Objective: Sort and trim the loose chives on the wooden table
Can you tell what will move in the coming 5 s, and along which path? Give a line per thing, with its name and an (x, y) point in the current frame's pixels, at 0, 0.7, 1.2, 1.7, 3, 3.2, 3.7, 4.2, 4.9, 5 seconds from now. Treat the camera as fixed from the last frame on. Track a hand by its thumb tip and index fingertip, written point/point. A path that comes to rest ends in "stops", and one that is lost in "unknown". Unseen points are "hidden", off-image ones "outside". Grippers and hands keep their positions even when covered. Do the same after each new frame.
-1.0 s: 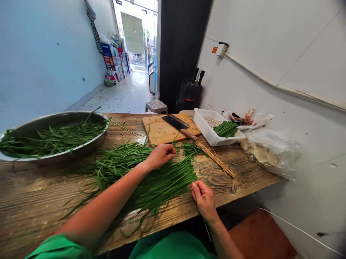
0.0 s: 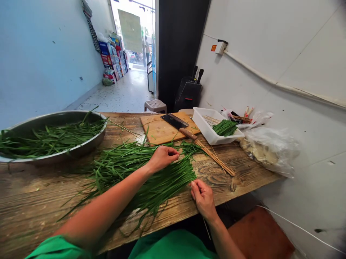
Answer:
left hand: (178, 156)/(180, 157) (181, 157)/(183, 157) (172, 156)/(172, 156) (168, 158)/(168, 159) (178, 161)/(180, 161) (174, 161)/(178, 162) (176, 160)/(180, 156) (174, 161)/(177, 162) (180, 152)/(182, 152) (181, 152)/(181, 156)

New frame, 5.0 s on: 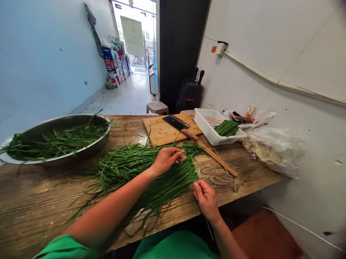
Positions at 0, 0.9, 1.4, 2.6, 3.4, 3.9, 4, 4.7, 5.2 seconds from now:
left hand: (182, 153)/(183, 156) (184, 158)/(184, 160) (184, 157)/(183, 158) (184, 158)/(183, 159) (183, 157)/(184, 158) (172, 149)/(175, 149) (171, 156)/(172, 156) (180, 155)/(180, 158) (182, 156)/(183, 158)

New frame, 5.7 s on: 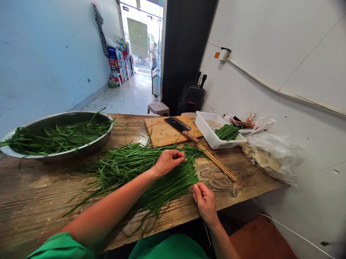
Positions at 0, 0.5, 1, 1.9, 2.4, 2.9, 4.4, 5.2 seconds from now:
left hand: (184, 159)/(184, 160) (176, 155)/(179, 156) (165, 160)/(164, 161) (176, 155)/(178, 156) (182, 156)/(181, 155) (184, 159)/(186, 157) (184, 159)/(186, 159) (187, 161)/(186, 161)

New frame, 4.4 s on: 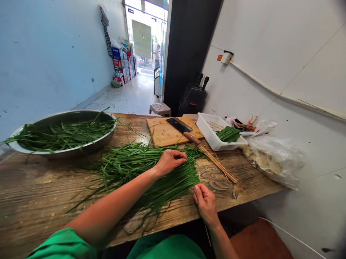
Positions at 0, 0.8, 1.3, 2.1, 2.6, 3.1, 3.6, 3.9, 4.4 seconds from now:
bunch of green chives on a bamboo skewer: (174, 184) (173, 184) (174, 184) (172, 182) (189, 153) (207, 109) (175, 184) stops
cleaver with wooden handle: (183, 127) (183, 127) (183, 127) (183, 127) (183, 127) (183, 127) (183, 127) (183, 127) (190, 139)
left hand: (185, 160)/(187, 160) (189, 162)/(188, 162) (191, 166)/(188, 168) (177, 174)/(178, 164) (159, 170)/(163, 166) (166, 141)/(143, 93) (177, 164)/(172, 154) (195, 177)/(191, 161) (194, 176)/(193, 165)
right hand: (196, 187)/(192, 192) (196, 187)/(192, 193) (196, 186)/(194, 194) (199, 180)/(197, 186) (217, 147)/(215, 150) (241, 111)/(233, 115) (198, 178)/(197, 182) (203, 153)/(204, 153) unknown

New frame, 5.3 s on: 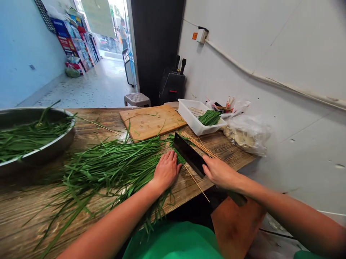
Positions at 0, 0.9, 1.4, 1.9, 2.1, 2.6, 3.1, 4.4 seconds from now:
bunch of green chives on a bamboo skewer: (159, 183) (159, 181) (160, 183) (224, 141) (243, 135) (174, 162) (173, 158) (172, 156)
cleaver with wooden handle: (196, 160) (193, 149) (235, 166) (265, 163) (270, 157) (239, 175) (215, 167) (205, 156)
left hand: (181, 164)/(177, 154) (182, 166)/(178, 154) (190, 163)/(186, 167) (243, 115)/(234, 119) (247, 118)/(240, 116) (167, 184)/(168, 179) (185, 165)/(176, 149) (184, 160)/(175, 146)
right hand: (203, 167)/(202, 165) (199, 158)/(198, 157) (220, 168)/(218, 172) (237, 168)/(239, 174) (246, 166)/(246, 173) (225, 179)/(227, 186) (211, 172)/(211, 175) (203, 156)/(202, 160)

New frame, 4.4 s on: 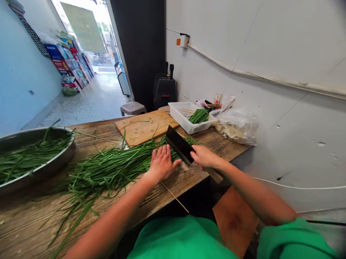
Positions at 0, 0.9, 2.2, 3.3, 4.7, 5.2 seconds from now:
bunch of green chives on a bamboo skewer: (165, 156) (162, 164) (163, 163) (171, 142) (221, 95) (196, 101)
left hand: (176, 158)/(168, 146) (163, 186)/(165, 187) (163, 188)/(165, 189) (167, 154)/(173, 148) (165, 154)/(164, 160) (185, 116)/(183, 116)
right hand: (192, 152)/(192, 156) (178, 156)/(178, 156) (187, 150)/(187, 151) (210, 155)/(205, 160) (212, 106)/(209, 110) (173, 127)/(168, 130)

